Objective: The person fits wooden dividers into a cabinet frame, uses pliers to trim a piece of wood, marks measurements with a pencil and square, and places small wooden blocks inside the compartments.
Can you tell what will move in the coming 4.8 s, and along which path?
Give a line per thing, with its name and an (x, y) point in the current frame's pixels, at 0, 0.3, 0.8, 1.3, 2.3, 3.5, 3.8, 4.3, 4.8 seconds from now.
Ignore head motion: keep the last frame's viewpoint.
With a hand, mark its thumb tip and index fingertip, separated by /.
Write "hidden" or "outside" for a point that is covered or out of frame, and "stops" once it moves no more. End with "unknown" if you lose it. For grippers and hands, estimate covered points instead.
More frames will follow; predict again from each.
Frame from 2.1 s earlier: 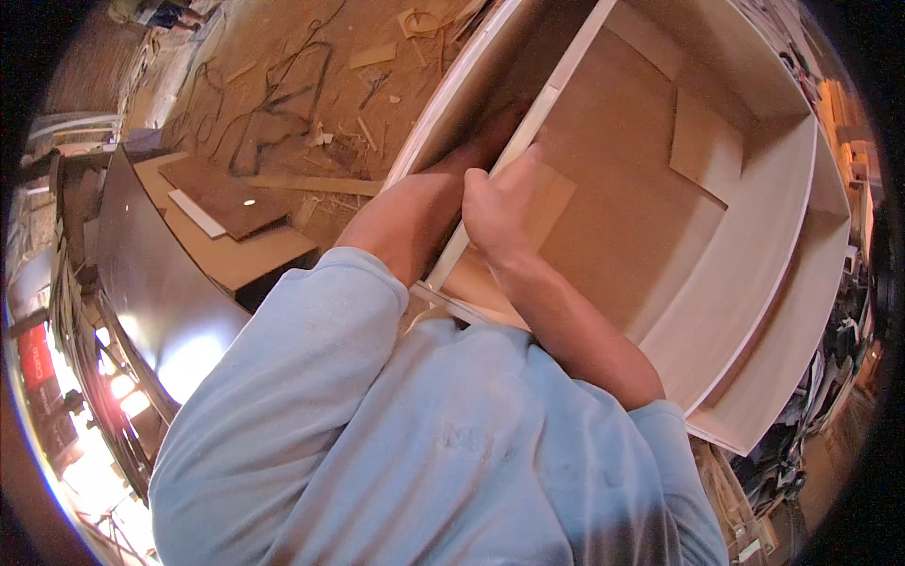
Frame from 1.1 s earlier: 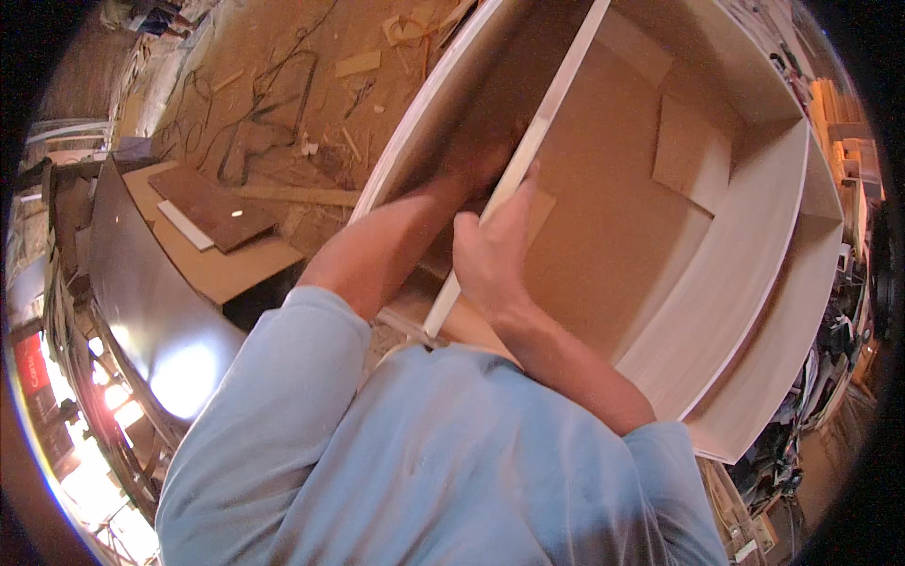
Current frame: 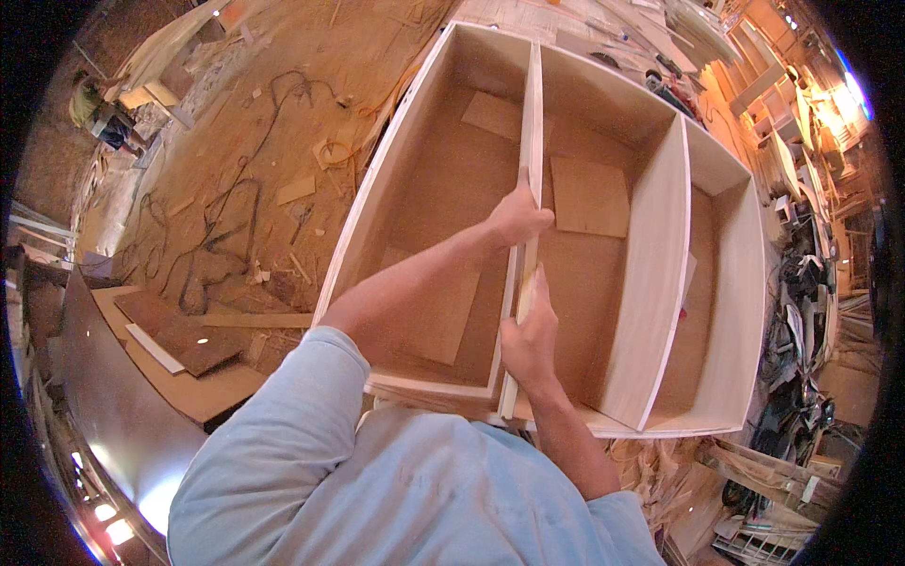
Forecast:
wooden divider with spliced edge: (529, 233) (535, 222) (538, 229) (546, 195) (558, 193) (562, 192) (564, 181) (559, 187) (553, 256)
narrow plywood spacer: (495, 116) (495, 116) (495, 116) (495, 116) (519, 117) (501, 109) (500, 93) (500, 89) (498, 99)
left hand: (547, 213)/(514, 161) (554, 220)/(522, 169) (524, 163)/(506, 152) (525, 122)/(519, 111) (529, 133)/(522, 104) (505, 121)/(520, 95) (497, 90)/(504, 87) (484, 67)/(487, 57) (361, 154)/(356, 125)
right hand: (513, 314)/(539, 262) (524, 318)/(545, 267) (526, 307)/(549, 272) (538, 288)/(552, 265) (538, 290)/(566, 257) (541, 289)/(567, 259) (546, 283)/(570, 250) (540, 274)/(564, 257) (564, 271)/(601, 244)

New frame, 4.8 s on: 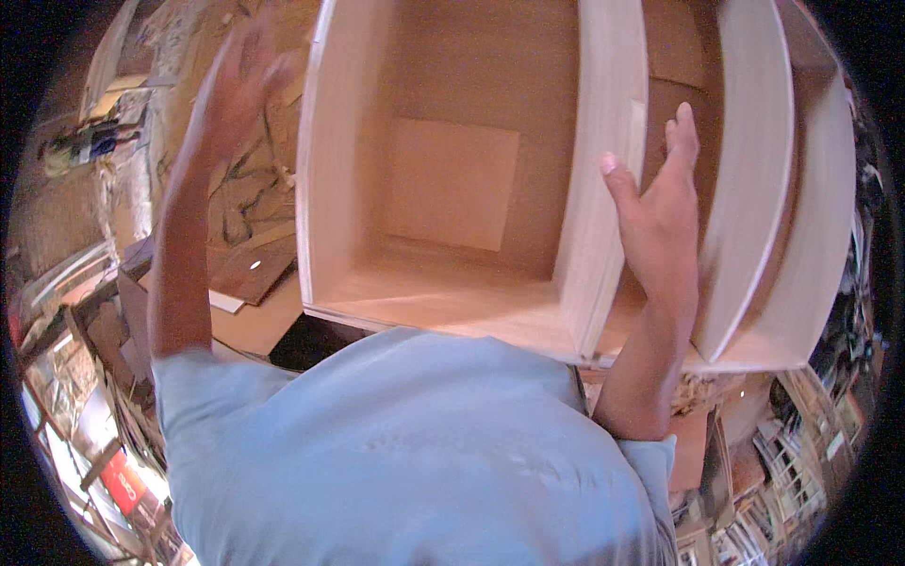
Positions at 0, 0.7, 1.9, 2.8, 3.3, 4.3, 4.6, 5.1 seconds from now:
wooden cabinet frame: (594, 127) (620, 109) (621, 102) (616, 124) (619, 101) (606, 120) (620, 125) (619, 122)
wooden divider panel: (749, 170) (767, 158) (757, 179) (795, 343) stops
left hand: (290, 60)/(277, 27) (403, 275)/(376, 241) (357, 280)/(333, 252) (352, 278)/(346, 257) (358, 284)/(349, 260) (353, 300)/(337, 275) (344, 299)/(339, 274) (342, 299)/(333, 276)
right hand: (625, 159)/(678, 119) (771, 174)/(770, 171) (754, 136)/(761, 132) (735, 303)/(742, 301) (793, 320)/(788, 318) (790, 332)/(791, 327) (793, 340)/(792, 336) (781, 334)/(781, 332)

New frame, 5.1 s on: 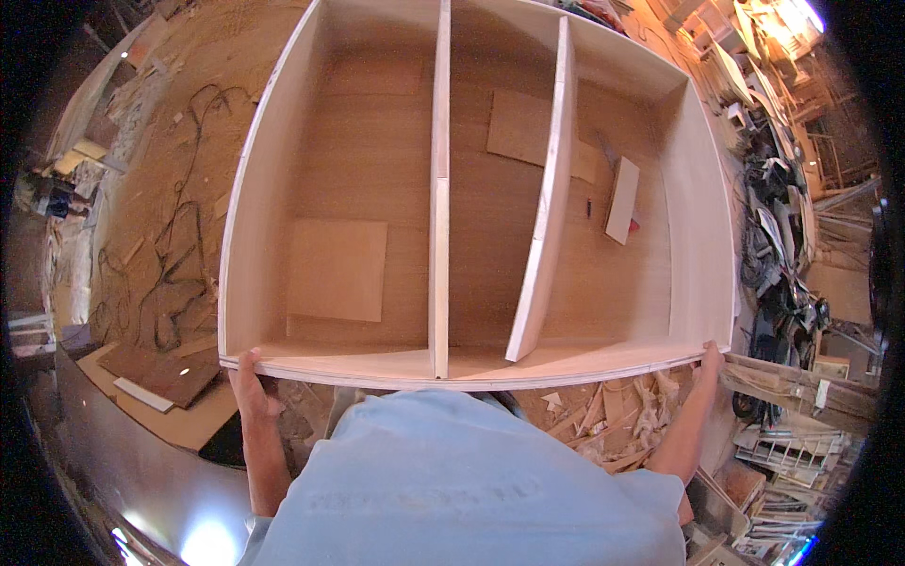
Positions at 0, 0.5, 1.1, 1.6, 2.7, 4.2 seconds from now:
wooden cabinet frame: (481, 198) (483, 200) (473, 203) (439, 211) (424, 185) (424, 185)
wide plywood spacer: (337, 269) (337, 269) (337, 269) (337, 269) (381, 274) (291, 358)
left hand: (252, 353)/(247, 338) (250, 352)/(247, 338) (250, 354)/(253, 345) (218, 359)/(245, 342) (262, 365)/(251, 325) (262, 357)/(251, 310)
right hand: (704, 338)/(704, 337) (713, 344)/(712, 344) (700, 337)/(697, 337) (698, 273)/(724, 256) (340, 232)/(364, 218) (289, 367)/(309, 354)

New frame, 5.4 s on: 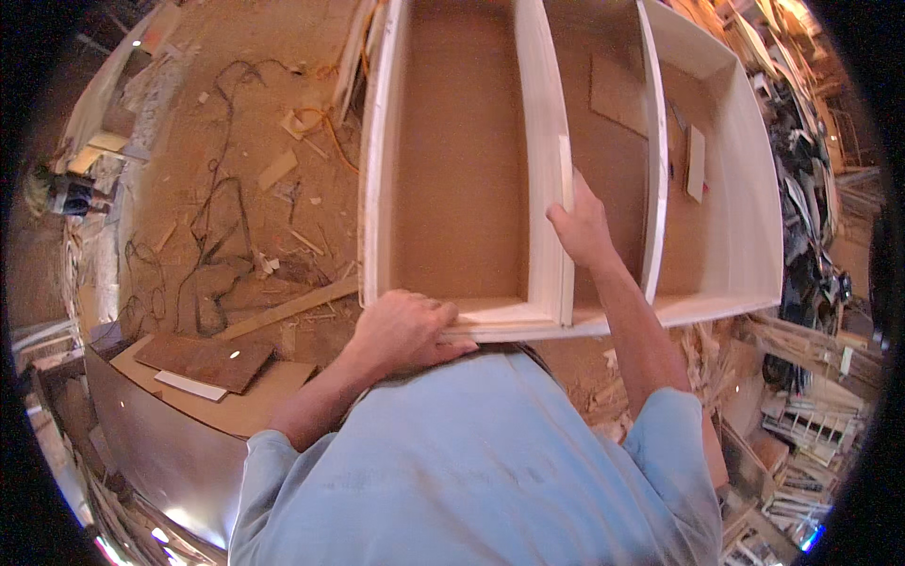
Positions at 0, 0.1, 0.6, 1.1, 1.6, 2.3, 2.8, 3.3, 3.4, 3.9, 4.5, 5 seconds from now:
wooden cabinet frame: (573, 163) (573, 154) (562, 128) (562, 128) (562, 128) (562, 128) (562, 128) (545, 128) (548, 134) (545, 144) (554, 150) (584, 150)
wooden divider with spliced edge: (549, 156) (548, 146) (550, 136) (546, 121) (529, 110) (545, 114) (534, 109) (545, 121) (547, 119) (539, 121) (536, 112) (536, 112)
narrow plywood spacer: (463, 17) (463, 17) (463, 17) (470, 40) (437, 21) outside outside outside stops
left hand: (471, 344)/(434, 324) (467, 350)/(443, 319) (509, 87)/(489, 79) (478, 75)/(479, 65) (436, 27)/(442, 23) outside outside (412, 8)/(386, 10) (411, 10)/(385, 10) (409, 7)/(381, 7) (404, 23)/(380, 3) (514, 148)/(511, 94)
right hand: (554, 204)/(563, 163) (550, 206)/(563, 168) (550, 192)/(563, 163) (546, 215)/(569, 165) (539, 217)/(556, 165) (581, 24)/(553, 37) (529, 4)/(498, 15) (549, 7)/(517, 16) (548, 5)/(516, 14) (536, 5)/(506, 16) (600, 59)/(597, 62) (637, 201)/(664, 184)

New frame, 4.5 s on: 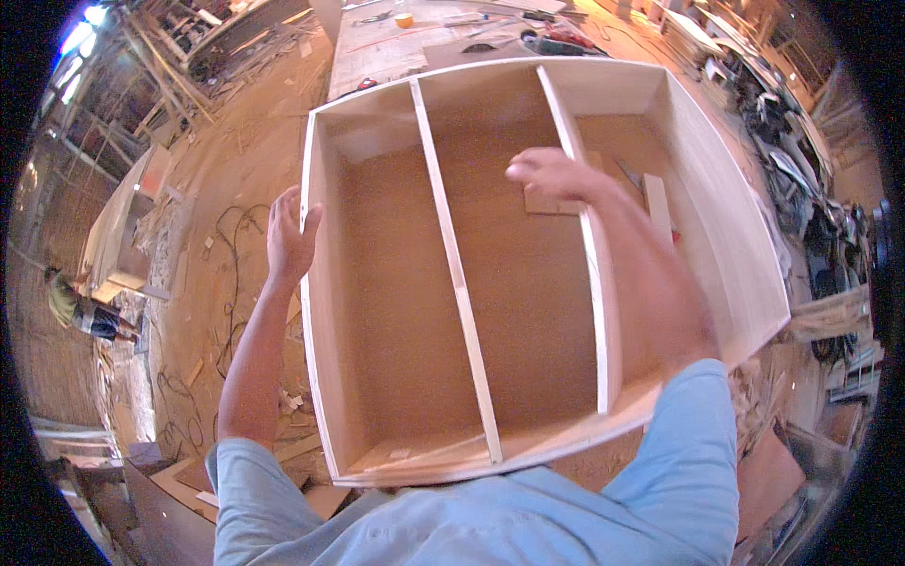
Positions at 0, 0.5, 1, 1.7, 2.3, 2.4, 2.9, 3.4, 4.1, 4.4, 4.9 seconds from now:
wooden cabinet frame: (516, 262) (545, 253) stops
wooden divider panel: (594, 248) (600, 239) (619, 233) (642, 216) (650, 227) (655, 230) (645, 237) (597, 273) (607, 280) (605, 278) (600, 264)
wide plywood spacer: (552, 198) (552, 198) (552, 198) (535, 184) (570, 220) (587, 242) (608, 406) (601, 420) (586, 423) stops
left hand: (318, 207)/(295, 189) (404, 335)/(383, 290) (563, 237)/(548, 209) (543, 218)/(534, 198) (549, 233)/(545, 228) (564, 254)/(561, 248) (586, 415)/(573, 412) (592, 423)/(569, 427) (611, 453)/(565, 432) (611, 452)/(569, 427) (639, 342)/(583, 317)
right hand: (510, 172)/(515, 170) (589, 308)/(619, 275) (639, 294)/(646, 273) (683, 289)/(687, 251) (684, 284)/(687, 251) (687, 282)/(691, 249) (679, 282)/(680, 246) (622, 299)/(616, 266) (621, 302)/(625, 266) (615, 303)/(620, 272) (614, 331)/(610, 320)

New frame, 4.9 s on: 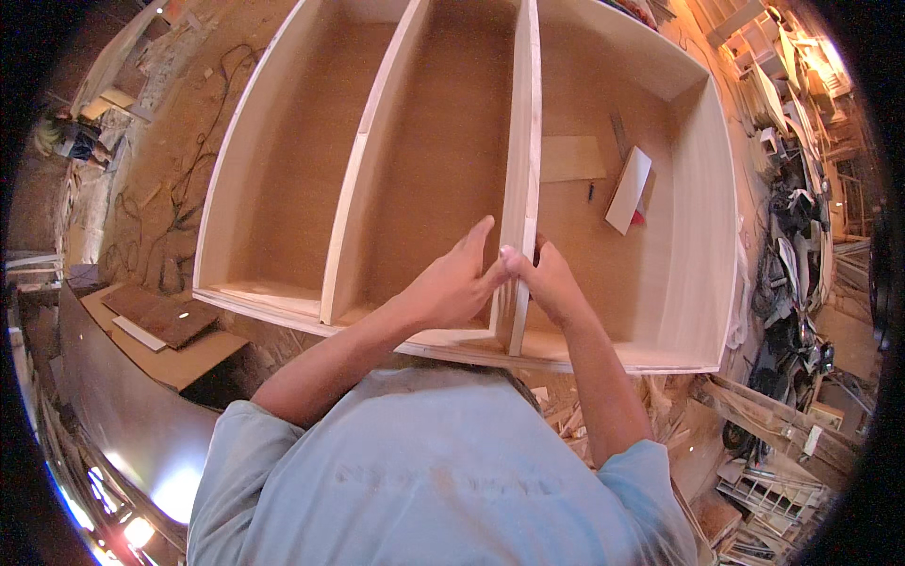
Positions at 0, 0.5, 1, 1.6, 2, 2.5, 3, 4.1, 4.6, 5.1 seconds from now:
wooden divider panel: (523, 177) (524, 166) (514, 143) (527, 140) (524, 136) (531, 125) (539, 114) (539, 109) (543, 113) (534, 143)
narrow plywood spacer: (570, 158) (579, 158) (602, 84) (495, 49) (456, 16) (472, 23) (481, 21) (483, 19) (486, 17) (512, 0)
left hand: (518, 263)/(478, 218) (540, 248)/(510, 186) (540, 245)/(494, 186) (466, 33)/(475, 22) (458, 7)/(450, 2) (471, 18)/(471, 15) (474, 13)/(479, 9) (493, 27)/(489, 4) (493, 37)/(494, 15) (491, 60)/(492, 1)
right hand: (505, 247)/(515, 243) (556, 184)/(551, 131) (591, 79)/(592, 73) (537, 31)/(536, 38) (504, 223)/(532, 182) (517, 233)/(539, 193) (513, 245)/(544, 199) (515, 247)/(546, 201) (506, 248)/(547, 201) (515, 212)/(529, 191)

